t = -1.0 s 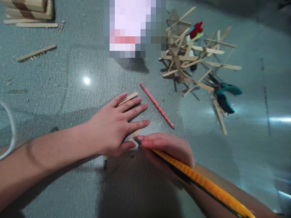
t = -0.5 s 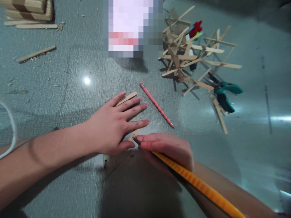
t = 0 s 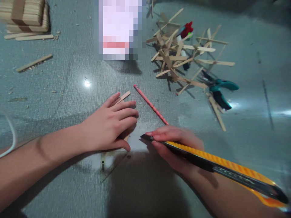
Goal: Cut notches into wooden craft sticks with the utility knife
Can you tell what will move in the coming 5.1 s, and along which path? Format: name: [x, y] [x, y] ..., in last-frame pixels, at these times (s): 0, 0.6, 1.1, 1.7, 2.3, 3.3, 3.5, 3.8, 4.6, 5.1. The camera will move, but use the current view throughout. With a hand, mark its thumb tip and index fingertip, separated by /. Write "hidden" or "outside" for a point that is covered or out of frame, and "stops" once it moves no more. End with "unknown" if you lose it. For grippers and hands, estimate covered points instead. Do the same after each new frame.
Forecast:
yellow and black utility knife: [209, 162] [215, 161] [198, 154] [194, 155] [193, 171] [182, 168] [186, 165] [178, 162] [168, 166] [167, 167]
wooden craft stick: [127, 139] [130, 141] [131, 143] [124, 144] [133, 131] [133, 126] [133, 126] [132, 126] [128, 130] [127, 132]
left hand: [138, 152]/[136, 126] [130, 131]/[129, 131] [133, 133]/[131, 137] [136, 134]/[138, 135] [126, 141]/[125, 146] [128, 144]/[128, 139] [125, 140]/[123, 141] [126, 141]/[125, 142] [123, 131]/[138, 119] [125, 132]/[133, 124]
right hand: [153, 140]/[154, 143] [156, 138]/[158, 141] [142, 145]/[144, 143] [143, 146]/[142, 145] [141, 147]/[141, 143] [140, 143]/[139, 142] [141, 141]/[139, 140] [139, 142]/[137, 141] [137, 143]/[133, 142] [137, 141]/[135, 140]

